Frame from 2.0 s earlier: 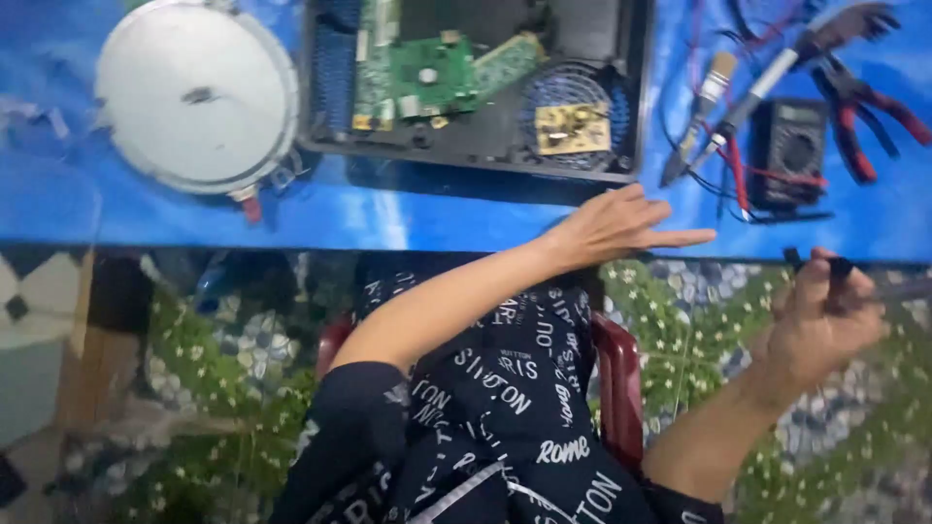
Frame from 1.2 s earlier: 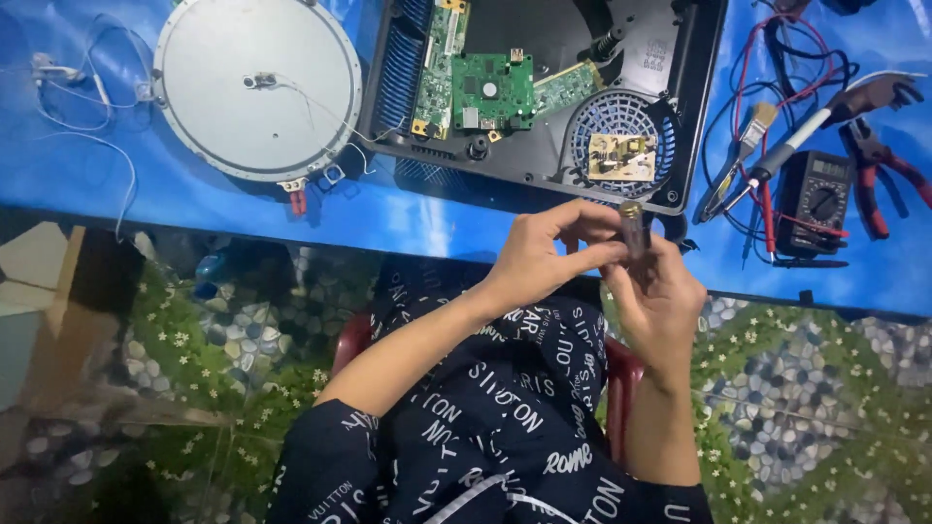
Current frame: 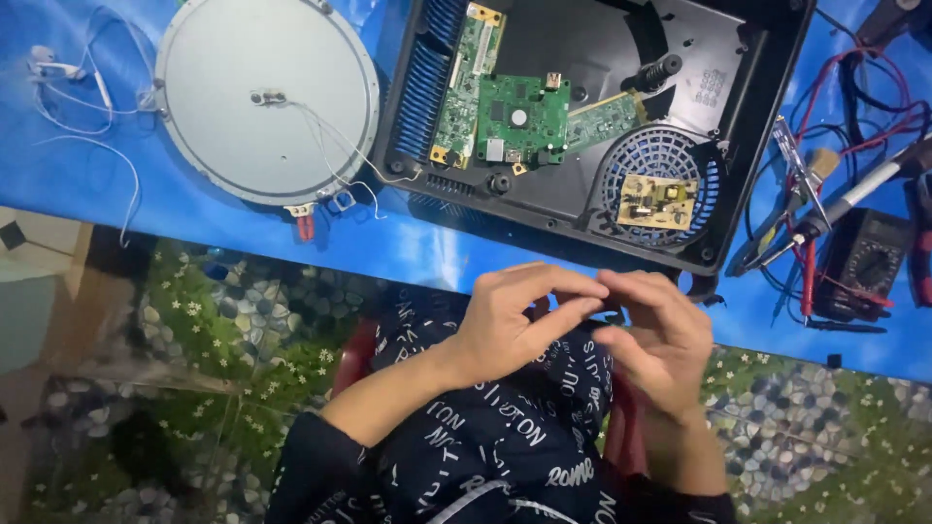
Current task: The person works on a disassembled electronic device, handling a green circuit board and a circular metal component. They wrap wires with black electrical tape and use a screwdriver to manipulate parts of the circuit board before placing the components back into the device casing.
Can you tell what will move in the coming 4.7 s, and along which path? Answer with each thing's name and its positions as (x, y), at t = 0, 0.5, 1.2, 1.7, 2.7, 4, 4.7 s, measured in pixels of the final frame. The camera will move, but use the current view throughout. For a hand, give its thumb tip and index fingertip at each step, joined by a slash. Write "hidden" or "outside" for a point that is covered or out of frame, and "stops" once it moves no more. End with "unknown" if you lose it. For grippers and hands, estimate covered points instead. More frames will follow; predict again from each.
strip of black electrical tape: (610, 311) hidden hidden (593, 204) (635, 221) (572, 237) hidden
square green circuit board with ports: (521, 118) (521, 118) (520, 114) (492, 136) (502, 181) (471, 179) (476, 179)
left hand: (598, 299)/(605, 293) (399, 200)/(397, 167) (397, 112)/(421, 92) (416, 111)/(422, 92) (422, 145)/(428, 135) (415, 148)/(426, 130) (430, 170)/(429, 158)
right hand: (592, 330)/(611, 280) (679, 274)/(686, 269) (558, 154)/(550, 96) (534, 181)/(576, 151) (558, 214)/(639, 205) (523, 207)/(577, 212) (532, 201)/(574, 218)

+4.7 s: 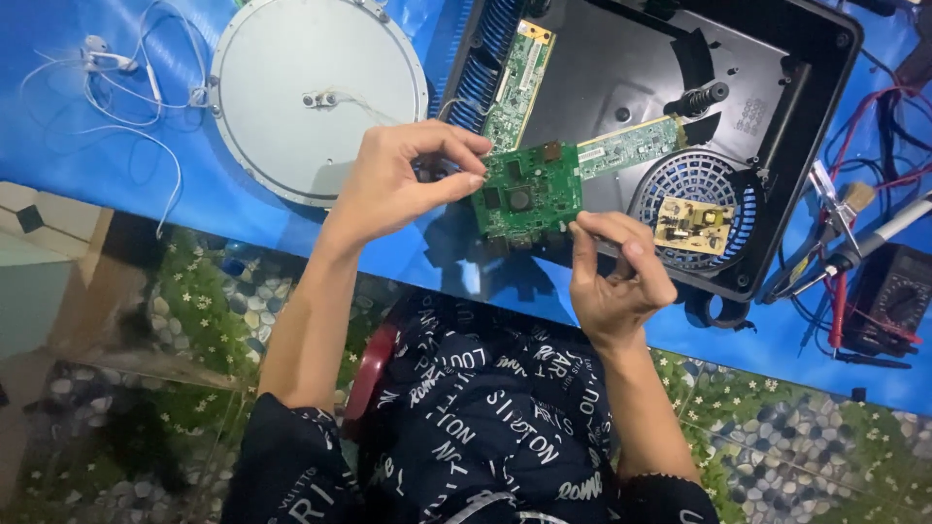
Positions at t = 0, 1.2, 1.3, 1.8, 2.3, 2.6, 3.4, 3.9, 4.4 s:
strip of black electrical tape: hidden (638, 269) (639, 270) (626, 234) (561, 192) (525, 169) (515, 221) (513, 235) (504, 230)
square green circuit board with ports: (526, 196) (541, 200) (539, 202) (526, 202) (492, 215) (487, 222) (462, 257) (442, 250) (443, 261)
left hand: (482, 185)/(482, 174) (492, 170)/(501, 166) (495, 178)/(496, 162) (485, 188)/(484, 161) (479, 195)/(475, 167) (474, 193)/(468, 174) (455, 228)/(452, 204) (444, 218)/(445, 201) (448, 232)/(445, 209)
right hand: (580, 221)/(628, 242) (589, 226)/(659, 253) (587, 228)/(657, 253) (565, 228)/(658, 221) (495, 185)/(494, 147) (490, 186)/(520, 155) (466, 213)/(512, 203) (460, 240)/(508, 209) (460, 221)/(492, 213)

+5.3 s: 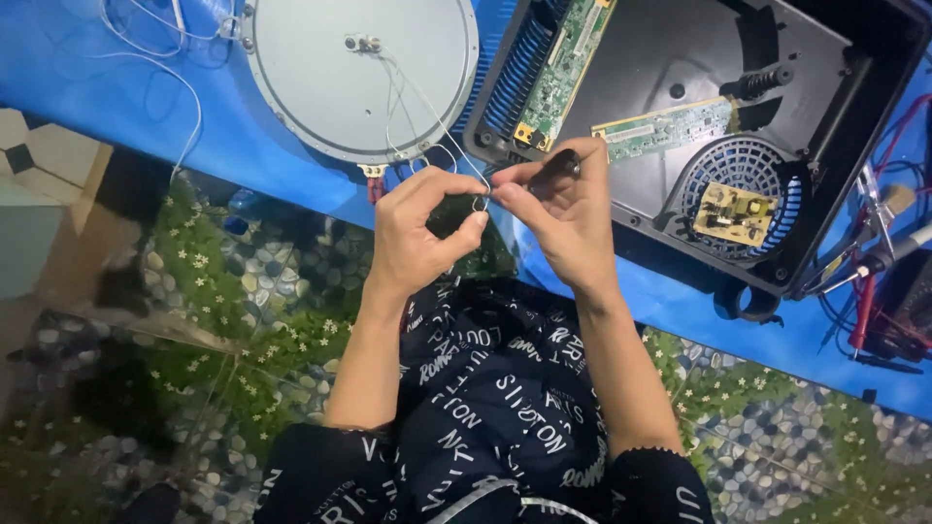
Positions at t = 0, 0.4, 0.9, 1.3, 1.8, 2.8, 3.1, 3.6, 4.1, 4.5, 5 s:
strip of black electrical tape: (556, 170) (565, 184) (570, 196) (554, 204) (487, 174) (469, 194) (465, 180) (448, 208) (447, 207) (443, 203) (440, 203)
square green circuit board with ports: (481, 243) (481, 241) (477, 240) (464, 241) (446, 253) (450, 267) (449, 268) (447, 272) (448, 269) stops
left hand: (488, 206)/(488, 188) (480, 198)/(491, 180) (465, 201)/(425, 197) (457, 208)/(413, 168) (420, 222)/(374, 187) (451, 228)/(439, 210) (447, 219)/(441, 211) (434, 218)/(435, 209) (444, 216)/(441, 209) (437, 218)/(429, 203) (436, 215)/(429, 202)
right hand: (502, 186)/(549, 160) (500, 193)/(552, 181) (510, 193)/(554, 197) (496, 204)/(540, 201) (446, 175)/(481, 163) (433, 188)/(464, 184) (433, 205)/(469, 171) (456, 223)/(454, 206) (461, 236)/(461, 203) (459, 235)/(461, 195) (457, 236)/(457, 196)

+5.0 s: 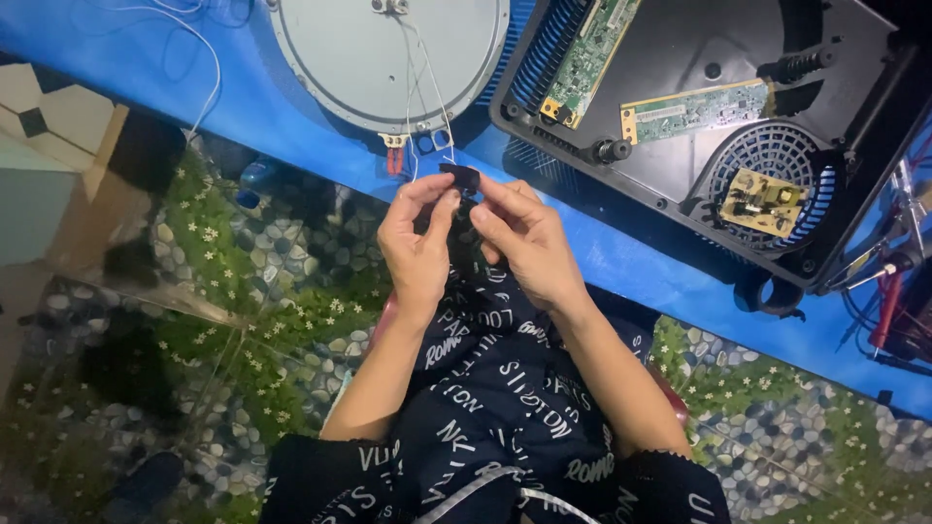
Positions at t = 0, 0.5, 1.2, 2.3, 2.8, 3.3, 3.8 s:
strip of black electrical tape: (460, 178) (495, 162) (429, 144) (697, 210) (682, 208) (667, 208) (644, 207)
square green circuit board with ports: (465, 240) (485, 229) (474, 215) (699, 296) (683, 286) (666, 279) (650, 273)
round metal plate with white wires: (390, 22) (390, 22) (390, 22) (743, 35) (740, 52) (755, 59) (755, 59)
left hand: (456, 189)/(449, 176) (481, 179)/(476, 157) (430, 164)/(431, 144) (673, 228)/(680, 201) (667, 233)/(668, 207) (662, 227)/(660, 207) (638, 226)/(635, 203)
right hand: (476, 213)/(477, 172) (508, 185)/(508, 150) (515, 25)/outside (837, 35)/(869, 46) (838, 63)/(822, 78) (695, 223)/(682, 207) (654, 225)/(658, 225)

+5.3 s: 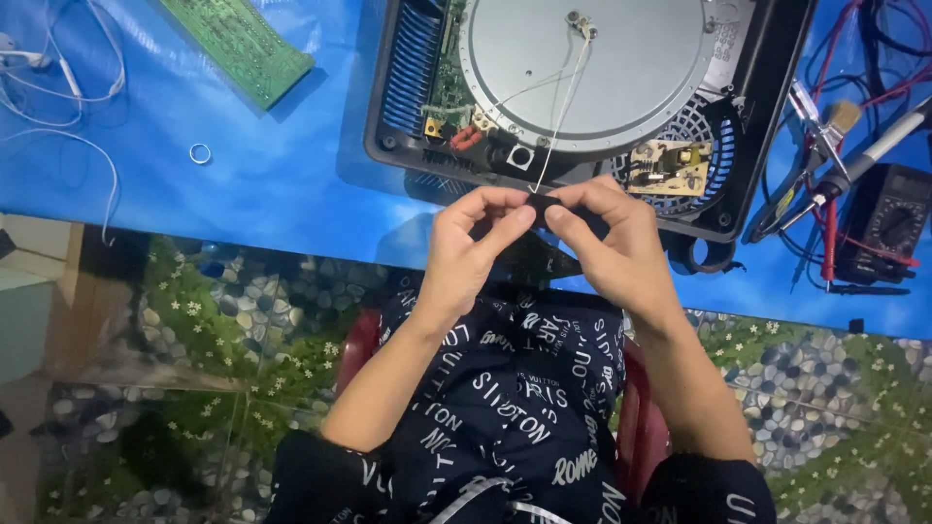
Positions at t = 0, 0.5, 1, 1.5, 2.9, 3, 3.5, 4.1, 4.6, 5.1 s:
strip of black electrical tape: (540, 208) (538, 205) (530, 199) (519, 199) (521, 202) (528, 199) (528, 198) (528, 199) (535, 202) (537, 204)
square green circuit board with ports: (530, 256) (524, 254) (508, 256) (511, 254) (519, 249) (518, 251) (508, 252) (523, 253) stops
left hand: (534, 210)/(530, 201) (525, 205)/(529, 197) (518, 201)/(516, 187) (515, 205)/(500, 193) (509, 199)/(518, 198) (524, 203)/(523, 194) (537, 197)/(528, 188) (525, 212)/(527, 189) (529, 215)/(532, 195) (531, 218)/(529, 196)
right hand: (550, 210)/(544, 207) (549, 202)/(540, 203) (532, 232)/(530, 212) (533, 216)/(536, 194) (532, 201)/(535, 195) (531, 202)/(536, 196) (527, 230)/(529, 209) (539, 207)/(537, 207) (543, 210)/(535, 219) (559, 197)/(557, 204)

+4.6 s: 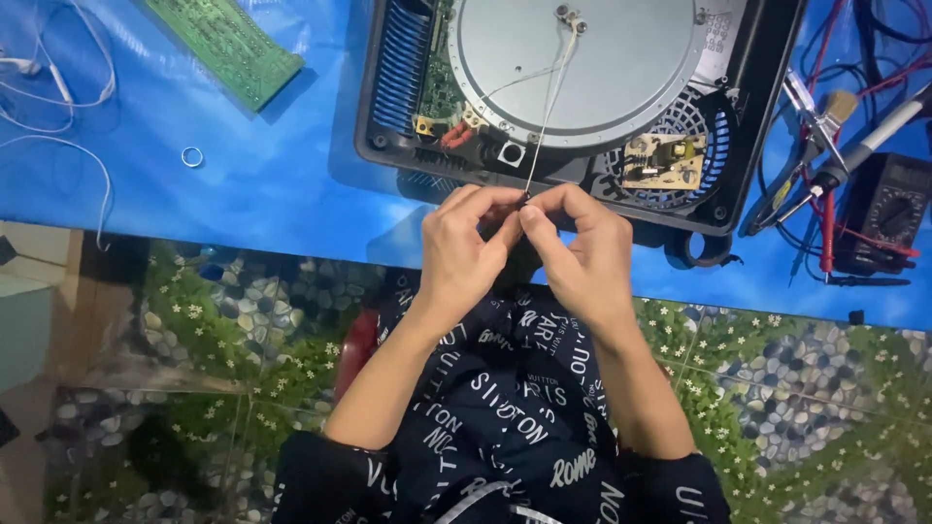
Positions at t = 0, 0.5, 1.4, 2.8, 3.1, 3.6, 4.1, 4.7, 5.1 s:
left hand: (519, 215)/(522, 195) (520, 219)/(518, 196) (518, 215)/(514, 197) (529, 210)/(524, 192) (528, 220)/(517, 200) (532, 238)/(522, 212) (527, 228)/(520, 207) (527, 237)/(506, 220) (517, 230)/(484, 203)
right hand: (532, 210)/(525, 219) (548, 196)/(547, 203) (521, 180)/(527, 167) (539, 192)/(541, 173) (532, 189)/(525, 189) (535, 185)/(527, 187) (528, 225)/(530, 219) (527, 203)/(528, 211) (518, 216)/(510, 213)

